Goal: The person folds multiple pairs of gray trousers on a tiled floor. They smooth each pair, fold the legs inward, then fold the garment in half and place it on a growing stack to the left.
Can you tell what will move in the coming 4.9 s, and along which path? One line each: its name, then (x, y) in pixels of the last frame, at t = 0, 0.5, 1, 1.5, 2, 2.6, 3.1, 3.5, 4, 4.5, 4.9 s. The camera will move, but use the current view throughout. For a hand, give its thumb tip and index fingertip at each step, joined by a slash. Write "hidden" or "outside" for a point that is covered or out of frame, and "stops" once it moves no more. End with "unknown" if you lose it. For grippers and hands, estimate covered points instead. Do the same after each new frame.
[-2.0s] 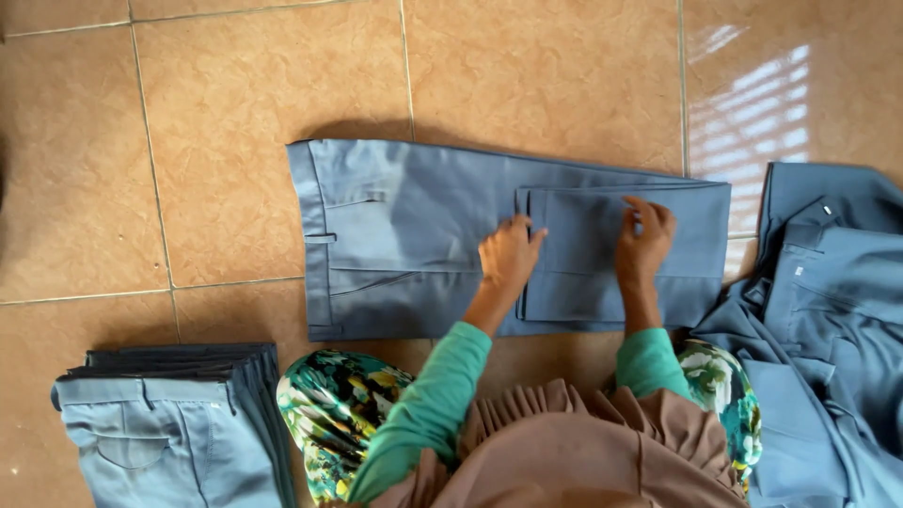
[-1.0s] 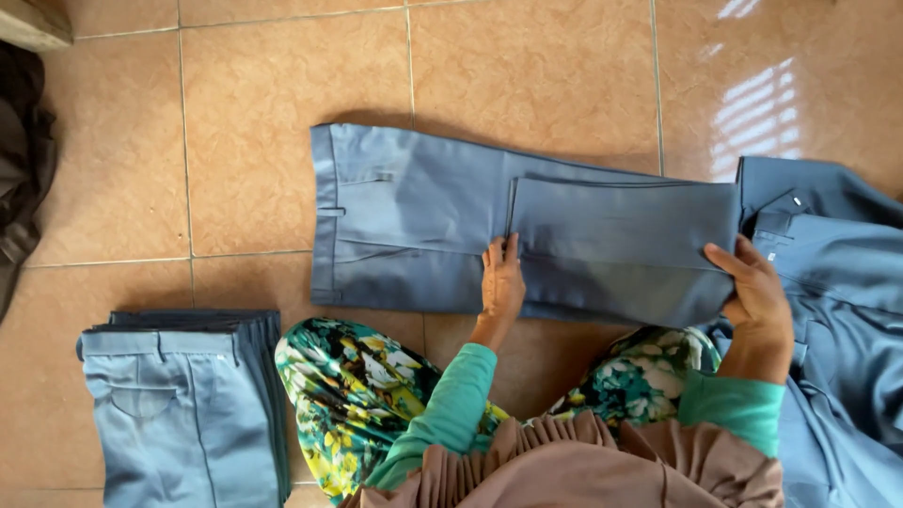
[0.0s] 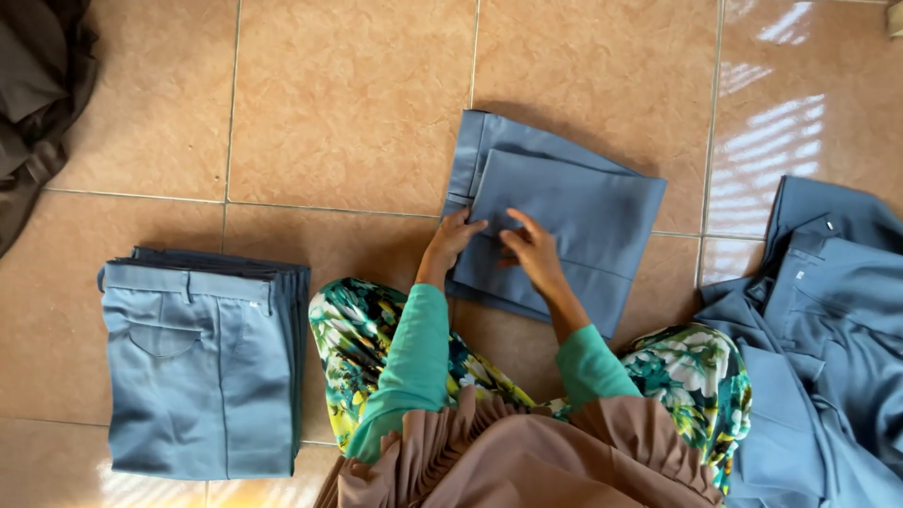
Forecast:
gray-blue trousers: (553, 223) (545, 223) (547, 220) (547, 220) (547, 220) (547, 220) (543, 217) (541, 222) (508, 246) (480, 234) (505, 224)
left hand: (494, 219)/(485, 207) (468, 224)/(446, 190) (481, 201)/(465, 174) (514, 172)/(510, 141) (508, 237)/(499, 210) (505, 263)/(497, 234) (449, 236)/(441, 215) (468, 250)/(432, 233) (479, 291)/(471, 273) (566, 235)/(539, 208) (531, 307)/(538, 323)
right hand: (501, 232)/(508, 212) (597, 225)/(606, 207) (601, 235)/(625, 218) (611, 188)/(630, 163) (591, 253)/(608, 229) (565, 287)/(578, 259) (527, 313)/(547, 276) (528, 326)/(549, 279) (568, 328)/(551, 278) (529, 293)/(536, 280) (550, 272)/(558, 266)

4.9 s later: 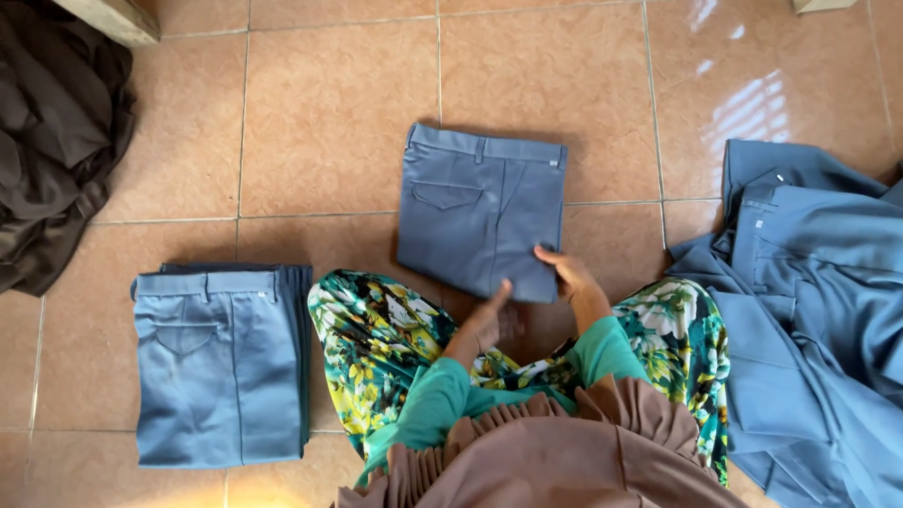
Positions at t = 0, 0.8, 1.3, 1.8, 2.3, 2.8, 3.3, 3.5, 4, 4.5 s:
gray-blue trousers: (483, 212) (499, 206) (504, 208) (499, 205) (503, 197) stops
left hand: (511, 278)/(524, 298) (496, 236)/(483, 214) (540, 236)/(535, 202) (553, 224)/(548, 194) (576, 238)/(588, 244) (587, 234)/(586, 233) (525, 242)/(523, 210) (447, 204)/(429, 183) (485, 170)/(481, 146) (520, 235)/(510, 207)
right hand: (527, 247)/(539, 249) (563, 211)/(578, 207) (578, 178)/(585, 184) (576, 288)/(585, 297) (578, 274)/(589, 277) (574, 272)/(584, 268) (527, 212)/(543, 188) (546, 207)/(567, 186) (528, 162)/(542, 137) (525, 223)/(544, 199)

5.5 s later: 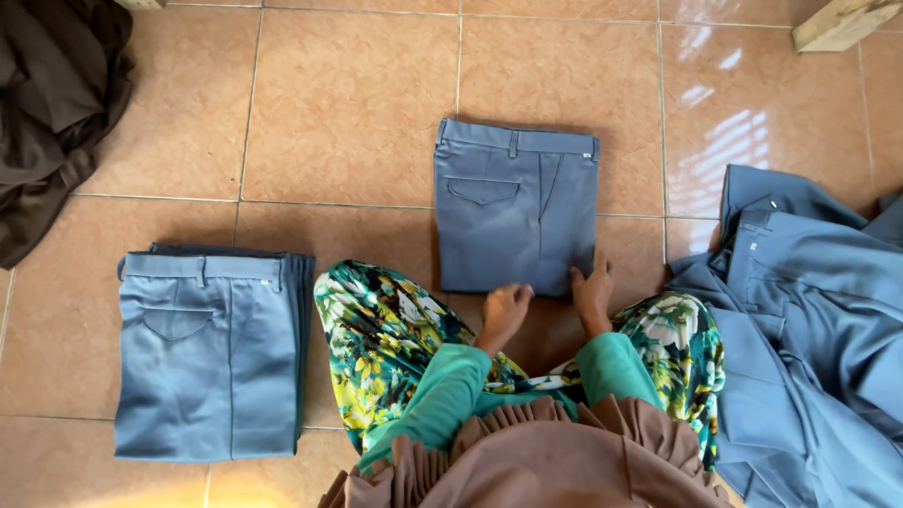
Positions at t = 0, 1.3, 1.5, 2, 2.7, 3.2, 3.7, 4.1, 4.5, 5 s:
gray-blue trousers: (516, 209) (472, 224) (367, 223) (219, 350) (208, 356) stops
left hand: (532, 287)/(524, 295) (413, 272)/(415, 260) (295, 296)/(295, 285) (199, 436)/(184, 437) (219, 448)/(154, 489) (239, 330)/(197, 323) (250, 328)/(208, 321) (275, 276)/(234, 261) (294, 265)/(255, 248) (469, 230)/(451, 197)
right hand: (576, 267)/(602, 245) (527, 174)/(531, 159) (401, 155)/(408, 125) (251, 295)/(268, 260) (247, 308)/(252, 267) (233, 326)/(205, 301) (245, 325)/(220, 298) (274, 271)/(258, 237) (294, 261)/(282, 223) (481, 224)/(495, 193)

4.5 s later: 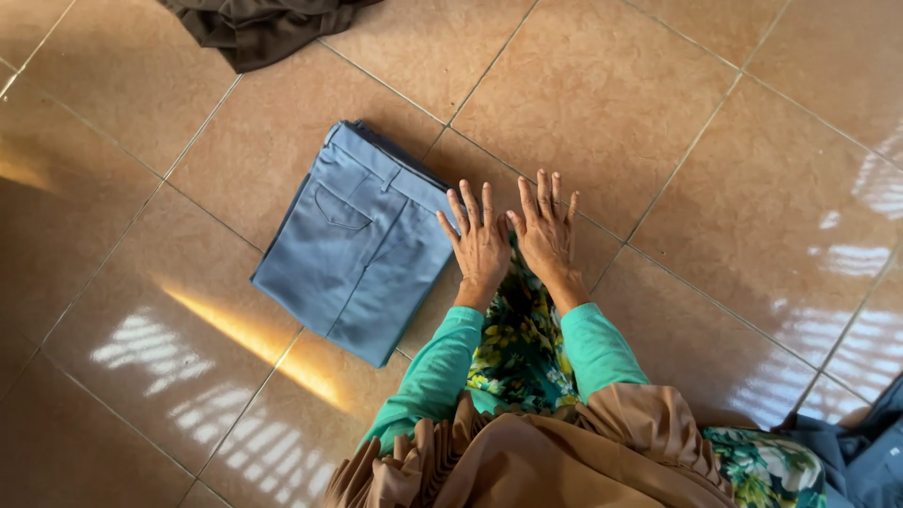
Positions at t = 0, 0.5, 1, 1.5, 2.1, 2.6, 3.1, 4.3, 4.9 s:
gray-blue trousers: hidden outside outside outside outside outside outside (787, 478) (806, 462)
left hand: (503, 216)/(486, 184) (665, 277)/(676, 241) (759, 335)/(786, 304) outside outside outside/(858, 452) (889, 447)/(871, 435) (759, 294)/(773, 295) (833, 298)/(830, 293)
right hand: (507, 213)/(520, 177) (679, 278)/(718, 261) (780, 350)/(828, 348) outside outside (878, 484)/(883, 488) outside (872, 473)/(874, 457) outside

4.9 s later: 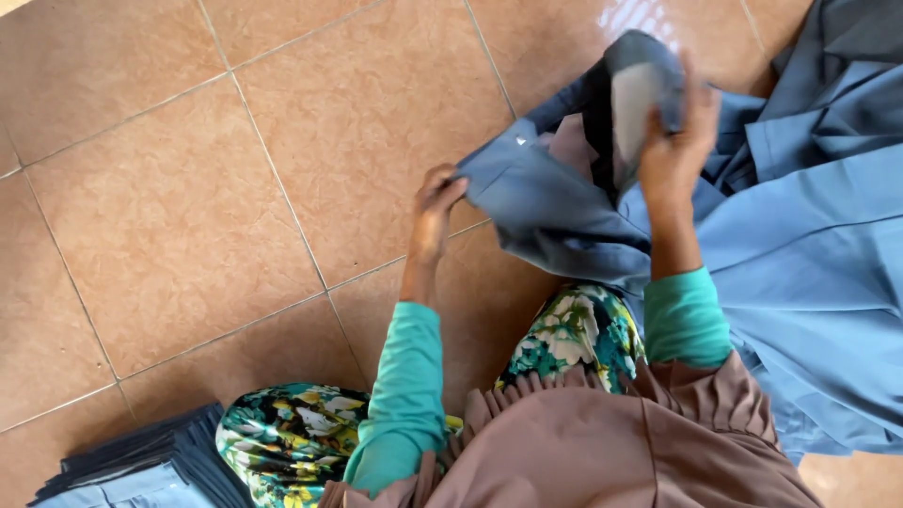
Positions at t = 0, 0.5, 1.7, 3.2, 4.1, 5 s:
gray-blue trousers: (656, 226) (640, 210) (664, 240) (406, 280) (326, 277) (330, 285)
left hand: (463, 180)/(460, 176) (469, 218)/(435, 217) (467, 200)/(439, 194) (192, 342)/(131, 357) (214, 326)/(207, 311) (310, 285)/(314, 274)
right hand: (653, 113)/(688, 56) (519, 200)/(528, 159) (593, 286)/(608, 267) (333, 308)/(340, 298) (384, 293)/(372, 269) (359, 285)/(344, 250)

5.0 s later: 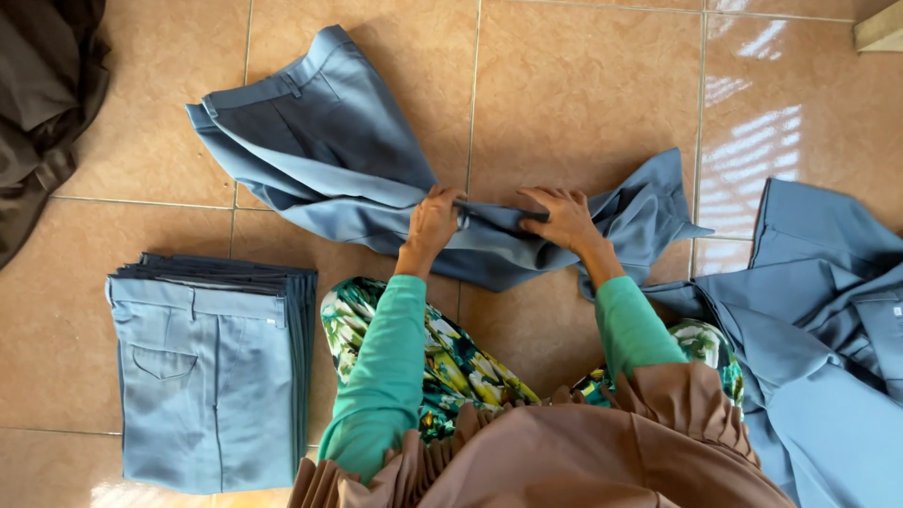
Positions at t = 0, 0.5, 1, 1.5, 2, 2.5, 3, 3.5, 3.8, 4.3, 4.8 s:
gray-blue trousers: (444, 219) (438, 219) (431, 200) (421, 200) (413, 187) (406, 168) (398, 168) (409, 167) (422, 160) (411, 174) (432, 181)
left hand: (456, 206)/(465, 198) (430, 215)/(429, 206) (420, 190)/(438, 174) (423, 214)/(443, 199) (416, 167)/(424, 162) (355, 201)/(342, 186) (423, 230)/(414, 220) (434, 179)/(461, 182) (346, 129)/(369, 119) (373, 191)/(365, 200) (471, 254)/(463, 290)
right hand: (520, 224)/(519, 188) (571, 226)/(581, 216) (562, 312)/(576, 307) (560, 274)/(563, 264) (546, 270)/(564, 263) (534, 294)/(525, 287) (495, 274)/(532, 255) (633, 196)/(602, 172) (632, 190)/(596, 178) (581, 253)/(623, 239) (639, 252)/(675, 234)

